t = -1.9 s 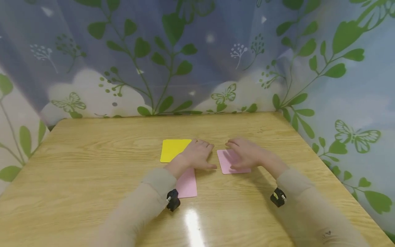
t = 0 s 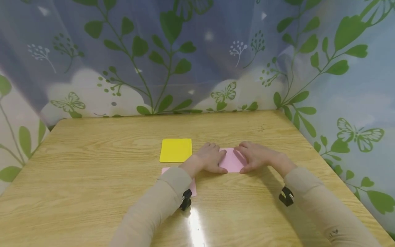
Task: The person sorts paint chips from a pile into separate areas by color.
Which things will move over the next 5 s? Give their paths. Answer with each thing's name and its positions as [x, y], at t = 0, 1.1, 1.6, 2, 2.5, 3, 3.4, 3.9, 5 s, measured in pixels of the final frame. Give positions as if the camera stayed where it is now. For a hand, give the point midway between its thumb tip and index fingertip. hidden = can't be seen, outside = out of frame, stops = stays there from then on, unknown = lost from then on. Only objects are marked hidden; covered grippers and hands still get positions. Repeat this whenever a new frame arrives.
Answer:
pink square paint chip: [233, 160] [232, 160] [232, 160] [232, 159] [232, 159] [232, 160] [232, 158] [231, 155] [179, 177]
left hand: [224, 160] [224, 162] [224, 161] [225, 162] [225, 162] [225, 162] [225, 162] [222, 160] [175, 178]
right hand: [235, 158] [235, 158] [236, 158] [236, 157] [235, 158] [235, 159] [236, 157] [235, 154] [188, 175]

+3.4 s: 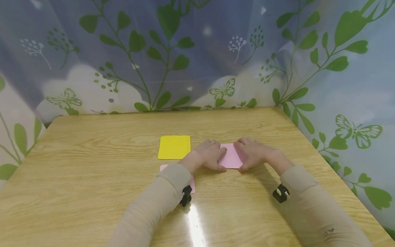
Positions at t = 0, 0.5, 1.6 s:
pink square paint chip: [231, 156] [229, 153] [178, 175]
left hand: [223, 160] [220, 157] [174, 175]
right hand: [235, 154] [233, 152] [186, 173]

